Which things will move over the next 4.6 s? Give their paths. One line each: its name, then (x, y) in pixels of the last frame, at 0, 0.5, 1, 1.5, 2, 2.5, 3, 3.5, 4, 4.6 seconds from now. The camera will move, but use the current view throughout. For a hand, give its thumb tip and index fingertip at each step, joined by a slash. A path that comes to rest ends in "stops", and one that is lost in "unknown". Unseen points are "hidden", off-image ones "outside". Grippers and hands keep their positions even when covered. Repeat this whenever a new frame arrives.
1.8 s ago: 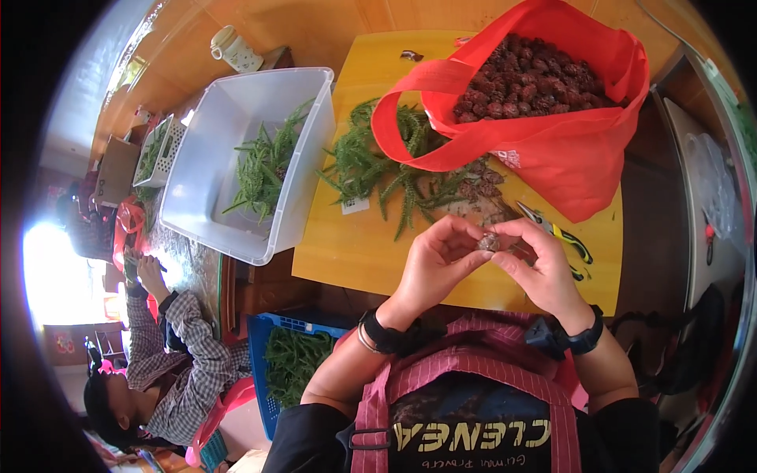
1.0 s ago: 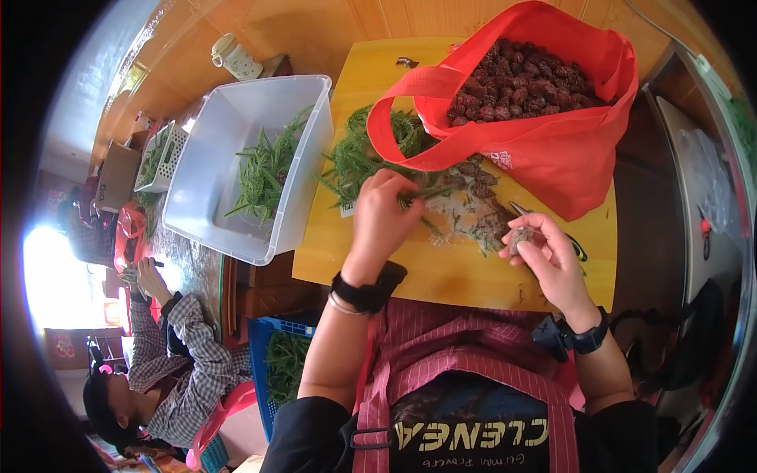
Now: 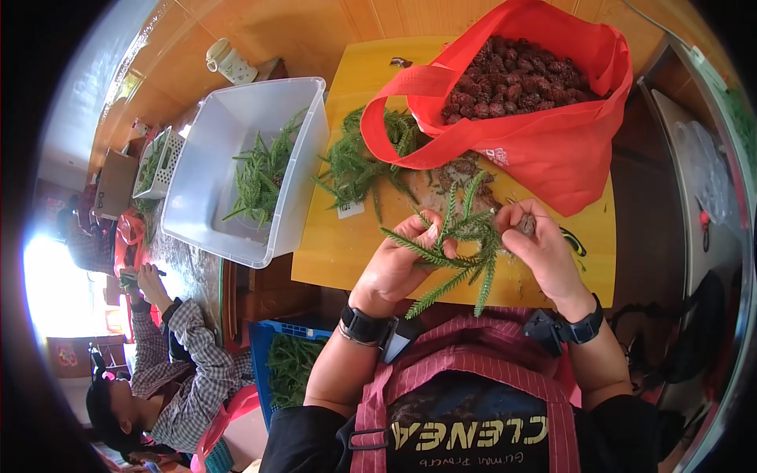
small brown pine cone with wire: (525, 226) (538, 234) (543, 252) (543, 256) (548, 252) (546, 248) (551, 253) (552, 253) (538, 276) (503, 267)
green artificial pine sprig: (461, 242) (481, 239) (479, 246) (478, 247) (484, 253) (490, 256) (485, 250) (488, 247) (488, 240) (495, 246)
left hand: (429, 225)/(438, 226) (435, 261)/(453, 223) (468, 254)/(458, 224) (466, 245)/(462, 234) (466, 258)/(462, 251) (460, 269)/(466, 272) (467, 247)/(452, 236) (461, 243)/(450, 229) (450, 256)/(453, 259) (465, 267)/(471, 261)
right hand: (509, 235)/(510, 222) (506, 241)/(526, 235) (504, 262)/(532, 252) (502, 269)/(531, 257) (514, 260)/(538, 253) (507, 255)/(533, 247) (512, 266)/(542, 254) (513, 263)/(544, 254) (531, 282)/(534, 264) (497, 279)/(511, 246)

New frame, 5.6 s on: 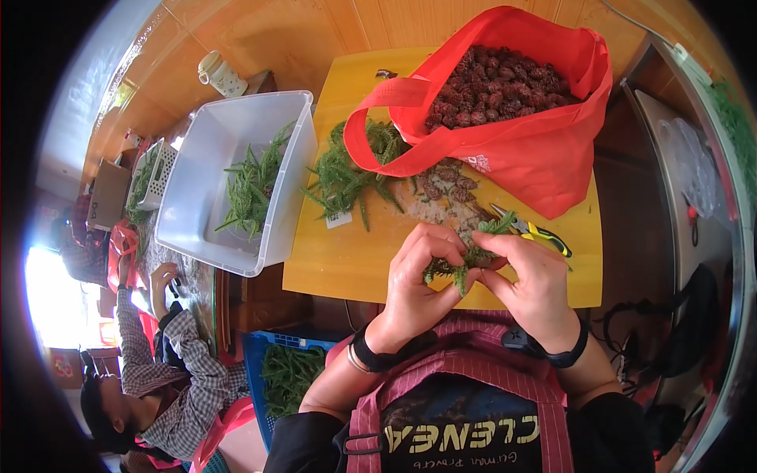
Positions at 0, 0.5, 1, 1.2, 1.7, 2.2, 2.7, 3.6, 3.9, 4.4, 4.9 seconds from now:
green artificial pine sprig: (468, 258) (470, 257) (471, 273) (474, 277) (475, 280) (476, 285) (482, 267) (476, 284) (472, 282) (466, 307) (456, 320)
yellow and black needle-nose pliers: (531, 231) (531, 231) (531, 231) (531, 231) (531, 231) (531, 231) (531, 231) (531, 231) (531, 231) (528, 239) (564, 237)
left hand: (468, 268)/(457, 258) (466, 277)/(453, 267) (457, 286)/(458, 278) (457, 289)/(459, 280) (460, 297)/(462, 287) (467, 296)/(466, 283) (473, 291)/(480, 283) (461, 290)/(462, 280) (455, 285)/(448, 273) (458, 310)/(440, 287) (447, 318)/(435, 294)
right hand: (478, 270)/(483, 237) (479, 276)/(473, 235) (492, 284)/(475, 248) (494, 290)/(481, 252) (488, 292)/(481, 267) (486, 286)/(502, 273) (493, 264)/(509, 264) (491, 285)/(497, 274) (541, 245)/(544, 220) (550, 264)/(551, 242) (579, 264)/(587, 254)

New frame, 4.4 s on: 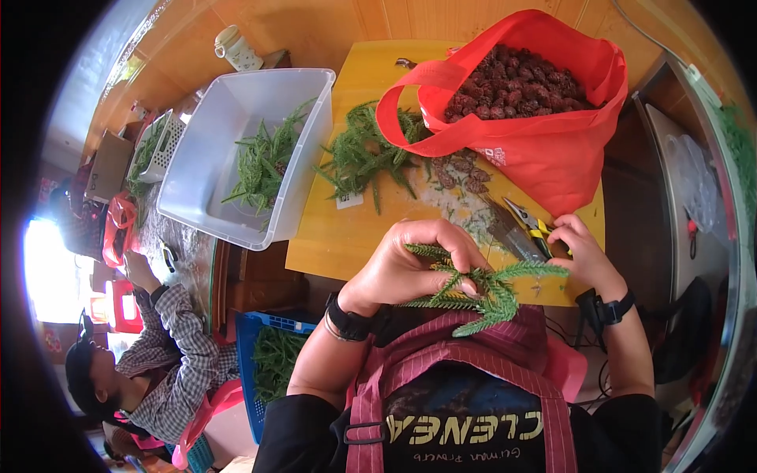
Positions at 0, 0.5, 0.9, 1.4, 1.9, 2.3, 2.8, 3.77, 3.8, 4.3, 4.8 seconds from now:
green artificial pine sprig: (483, 290) (473, 302) (473, 312) (470, 323) (472, 305) (486, 265) (489, 267) (504, 311) (505, 311) (523, 296) (508, 316)
yellow and black needle-nose pliers: (539, 232) (575, 232) (561, 278) (546, 288) (549, 278) (561, 260) (570, 252) (552, 218) stops
left hand: (475, 293)/(458, 269) (464, 300)/(453, 275) (465, 313)/(459, 290) (459, 327)/(460, 301) (470, 307)/(462, 280) (477, 267)/(469, 252) (475, 268)/(469, 254) (500, 311)/(491, 287) (500, 312)/(493, 289) (492, 287)/(503, 277) (508, 314)/(507, 295)
right hand: (554, 261)/(557, 240) (583, 262)/(591, 254) (569, 303)/(587, 288) (558, 300)/(574, 289) (564, 290)/(583, 283) (572, 280)/(589, 275) (577, 282)/(594, 270) (531, 301)/(522, 283) (532, 302)/(524, 284) (537, 276)/(549, 262) (551, 289)/(554, 287)

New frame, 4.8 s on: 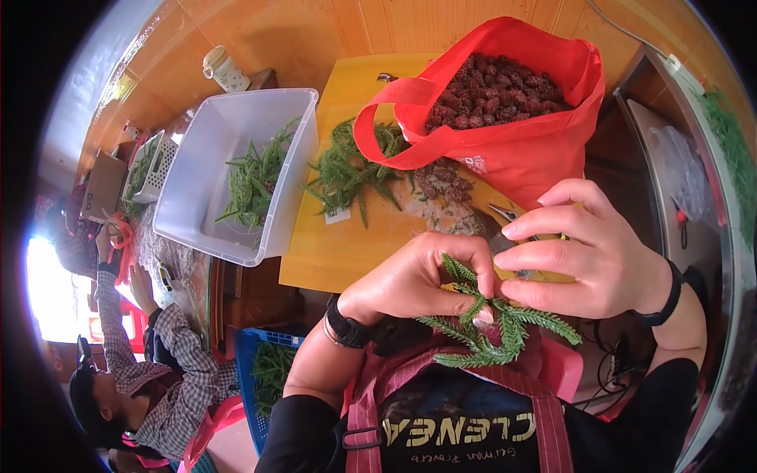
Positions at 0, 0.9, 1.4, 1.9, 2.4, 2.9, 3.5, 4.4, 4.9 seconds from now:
green artificial pine sprig: (490, 317) (499, 317) (519, 295) (507, 285) (504, 270) (506, 262) (512, 260) (510, 261) (510, 271)
left hand: (490, 314)/(488, 296) (497, 313)/(491, 292) (486, 287)/(498, 281) (494, 281)/(497, 269) (486, 266)/(494, 253) (489, 258)/(491, 245) (490, 259)/(498, 251) (494, 263)/(507, 243) (503, 278)/(512, 258)
right hand: (530, 287)/(532, 285) (540, 285)/(535, 280) (541, 272)/(544, 255) (540, 260)/(541, 255) (535, 239)/(532, 235) (535, 239)/(533, 229) (532, 245)/(533, 234) (536, 249)/(539, 233) (542, 252)/(544, 246)

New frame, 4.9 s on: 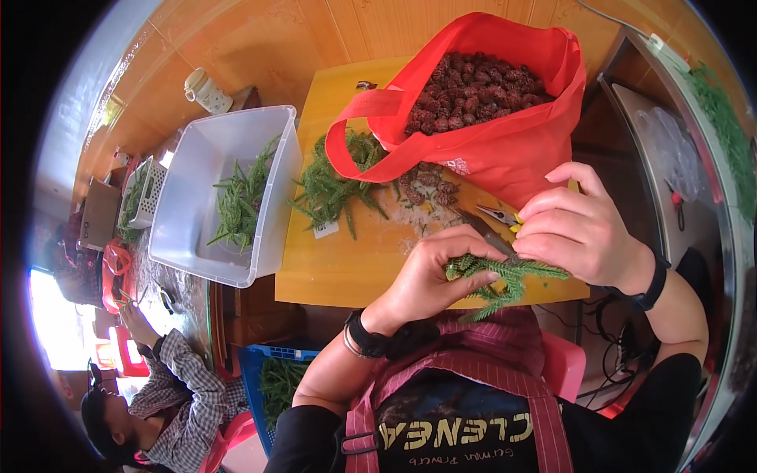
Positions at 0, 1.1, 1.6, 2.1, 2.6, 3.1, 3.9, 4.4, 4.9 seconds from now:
green artificial pine sprig: (499, 274) (490, 252) (471, 234) (479, 234) (482, 240) (480, 241) (471, 241) (457, 243) (464, 259)
yellow and black needle-nose pliers: (513, 221) (521, 227) (543, 250) (515, 239) (509, 232) (504, 230) (486, 228) (500, 223) (523, 220)
left hand: (493, 282)/(501, 261) (480, 261)/(484, 234) (459, 245)/(468, 216) (450, 260)/(473, 221) (454, 262)/(479, 223) (455, 261)/(479, 224) (441, 256)/(458, 227) (444, 252)/(453, 224) (451, 260)/(454, 238)
right hand: (531, 253)/(532, 247) (543, 249)/(542, 233) (563, 273)/(544, 277) (532, 265)/(520, 268) (526, 257)/(508, 257) (518, 261)/(509, 261) (502, 255)/(515, 251) (515, 254)/(509, 254) (534, 247)/(537, 241)

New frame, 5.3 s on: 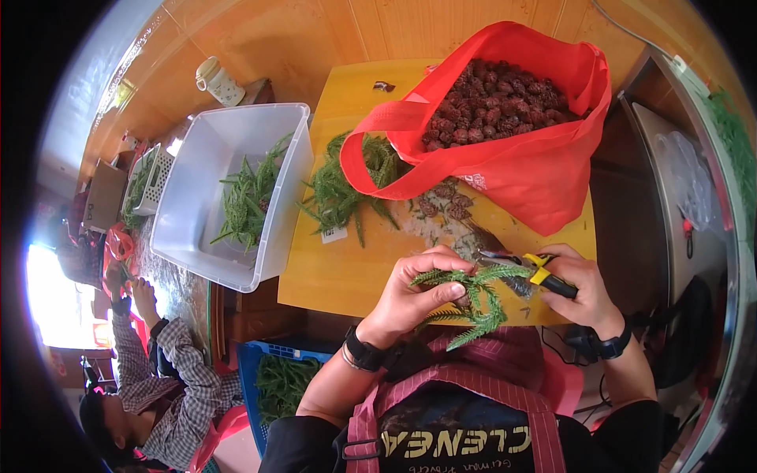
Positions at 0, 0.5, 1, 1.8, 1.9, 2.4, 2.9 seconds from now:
green artificial pine sprig: (477, 293) (475, 296) (472, 284) (475, 301) (474, 306) (473, 318) (474, 312)
yellow and black needle-nose pliers: (536, 271) (536, 273) (543, 275) (548, 275) (547, 275) (545, 284) (546, 285)
left hand: (463, 291)/(471, 269) (465, 295)/(475, 273) (457, 288)/(470, 269) (465, 301)/(474, 279) (467, 305)/(475, 285) (469, 313)/(479, 294) (468, 309)/(478, 290)
right hand: (542, 298)/(545, 282) (540, 299)/(549, 286) (551, 295)/(575, 291) (557, 303)/(559, 286) (556, 303)/(557, 287) (552, 307)/(558, 292) (553, 307)/(575, 298)

